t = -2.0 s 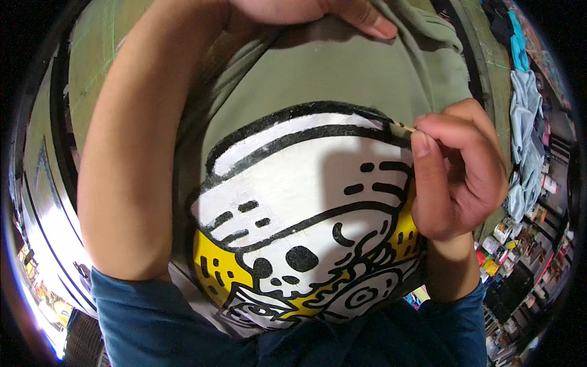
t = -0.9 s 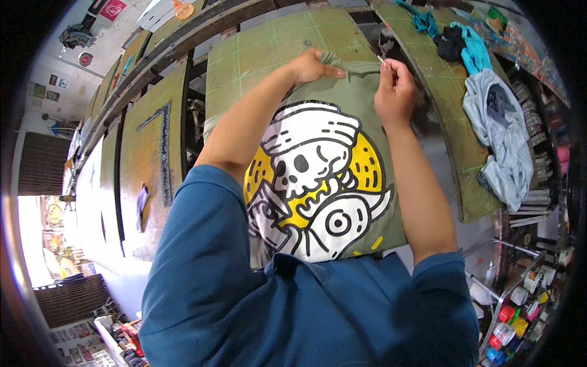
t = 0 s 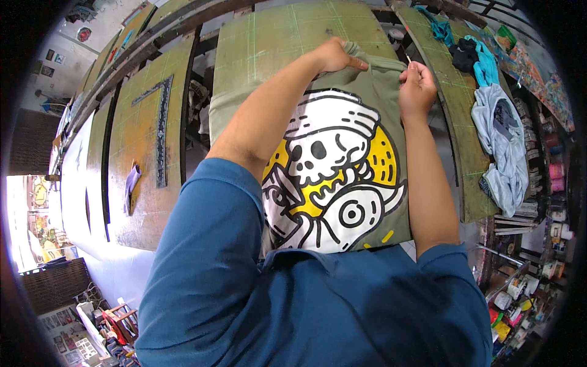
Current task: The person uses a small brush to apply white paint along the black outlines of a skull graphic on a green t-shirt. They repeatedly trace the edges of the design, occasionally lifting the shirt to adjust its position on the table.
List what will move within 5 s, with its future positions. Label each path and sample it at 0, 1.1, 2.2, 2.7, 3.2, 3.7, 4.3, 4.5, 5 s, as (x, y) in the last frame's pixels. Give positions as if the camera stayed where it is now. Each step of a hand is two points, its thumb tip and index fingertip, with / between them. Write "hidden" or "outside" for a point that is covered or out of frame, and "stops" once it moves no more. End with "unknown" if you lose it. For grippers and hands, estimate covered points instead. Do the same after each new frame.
green t-shirt with skull graphic: (327, 139) (333, 146) (323, 127) (325, 132) (324, 128) (324, 127) (322, 125) (323, 130) (322, 124)
thin wooden brush with black tip: (408, 58) (411, 64) (363, 100) (361, 99) (360, 98) stops
left hand: (364, 68)/(356, 57) (362, 62)/(358, 67) (365, 55)/(364, 63) (369, 54)/(369, 62) (367, 52)/(369, 60) stops
right hand: (411, 65)/(405, 65) (413, 69)/(409, 70) (373, 103)/(370, 93) (371, 101)/(368, 93) stops

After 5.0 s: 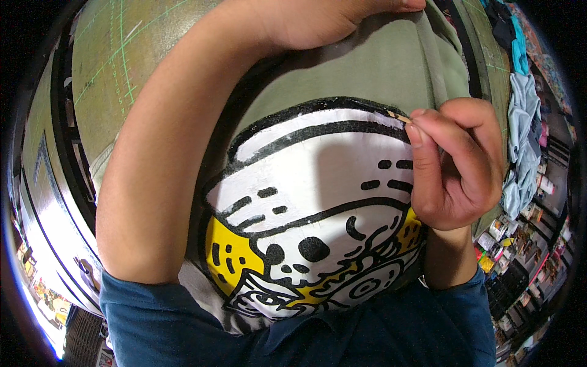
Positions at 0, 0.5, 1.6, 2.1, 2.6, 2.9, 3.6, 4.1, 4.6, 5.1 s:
thin wooden brush with black tip: (390, 114) (390, 114) (397, 120) (400, 120) (400, 121) (396, 121) (397, 124) (432, 101) (399, 122) (395, 118)
left hand: (422, 2)/(414, 20) (423, 3)/(412, 21) (420, 2)/(407, 21) (415, 3)/(408, 19) (418, 3)/(406, 22) (418, 4)/(405, 22) (420, 2)/(411, 23) (413, 3)/(408, 22) stops
right hand: (418, 121)/(419, 112) (419, 122)/(420, 113) (426, 130)/(427, 119) (429, 131)/(428, 119) (430, 131)/(429, 119) (425, 130)/(425, 120) (428, 131)/(429, 120) (457, 117)/(456, 105) (430, 127)/(427, 120) (424, 126)/(422, 117)

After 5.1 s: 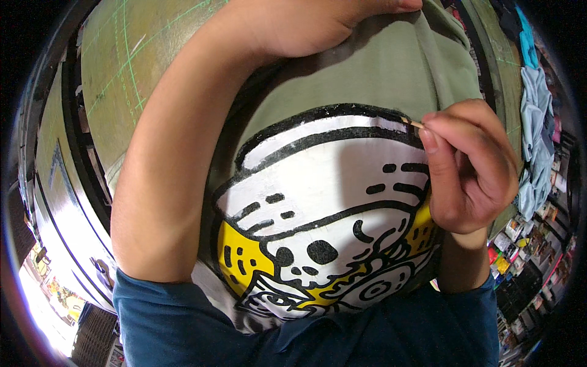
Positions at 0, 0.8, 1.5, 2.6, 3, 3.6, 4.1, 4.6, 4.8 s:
thin wooden brush with black tip: (403, 120) (387, 118) (402, 111) (412, 118) (412, 119) (415, 121) (415, 122) (420, 119) (422, 125)
left hand: (414, 2)/(408, 19) (419, 4)/(416, 19) (415, 3)/(412, 20) outside/(416, 16) outside/(416, 14) outside/(421, 12) outside/(419, 15) (417, 0)/(414, 14) outside/(419, 13)
right hand: (432, 128)/(429, 119) (420, 124)/(416, 114) (433, 123)/(424, 108) (443, 125)/(436, 116) (443, 125)/(438, 115) (447, 128)/(441, 121) (446, 127)/(440, 119) (450, 129)/(445, 121) (452, 131)/(448, 122)

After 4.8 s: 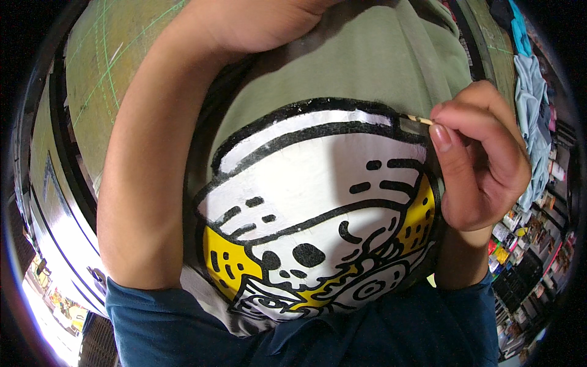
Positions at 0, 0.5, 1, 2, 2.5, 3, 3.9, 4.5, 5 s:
thin wooden brush with black tip: (407, 117) (394, 114) (392, 117) (393, 115) (429, 108) (393, 123) (389, 117) (394, 117) (394, 117)
left hand: outside outside outside outside outside/(388, 3) outside/(386, 7) outside/(386, 9) outside/(388, 3) outside/(385, 7)
right hand: (441, 122)/(436, 112) (432, 118)/(427, 110) (431, 120)/(423, 110) (430, 119)/(423, 111) (452, 127)/(451, 112) (432, 134)/(426, 122) (424, 124)/(420, 115) (430, 125)/(425, 113) (431, 124)/(426, 112)

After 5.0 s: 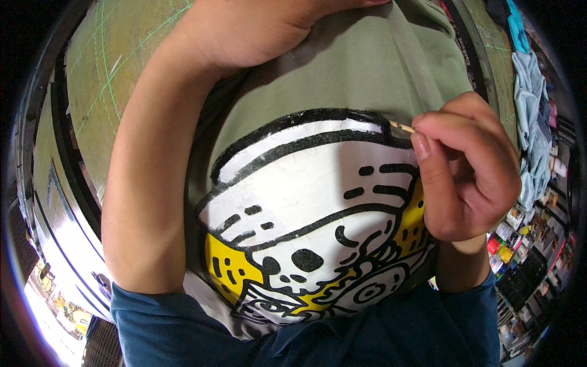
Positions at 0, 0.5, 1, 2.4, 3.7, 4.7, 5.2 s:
thin wooden brush with black tip: (390, 123) (385, 125) (387, 127) (387, 121) (373, 121) (370, 112) (368, 114)
right hand: (427, 129)/(421, 118) (423, 130)/(415, 120) (423, 134)/(417, 125) (422, 130)/(417, 120) (408, 128)/(402, 115) (405, 119)/(395, 103) (403, 119)/(393, 106)

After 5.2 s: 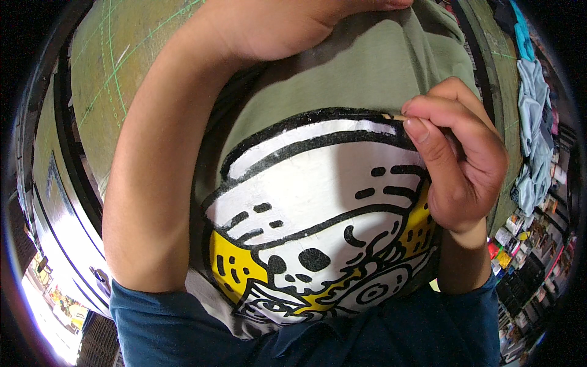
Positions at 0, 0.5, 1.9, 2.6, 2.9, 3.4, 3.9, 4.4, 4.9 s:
green t-shirt with skull graphic: (312, 188) (312, 189) (326, 184) stops
thin wooden brush with black tip: (382, 116) (418, 102) (442, 125) (415, 136) (410, 134) (411, 135) (412, 132) (410, 133) (411, 140)
left hand: outside/(400, 15) outside/(385, 14) (383, 1)/(378, 9) outside/(387, 8) outside/(382, 11) outside/(379, 6) outside/(383, 6) outside/(387, 5) outside/(379, 9)
right hand: (416, 122)/(407, 109) (460, 118)/(437, 98) (460, 134)/(453, 128) (438, 144)/(437, 140) (434, 145)/(434, 139) (433, 149)/(435, 141) (437, 150)/(439, 143) (435, 149)/(437, 144) (436, 153)/(437, 152)

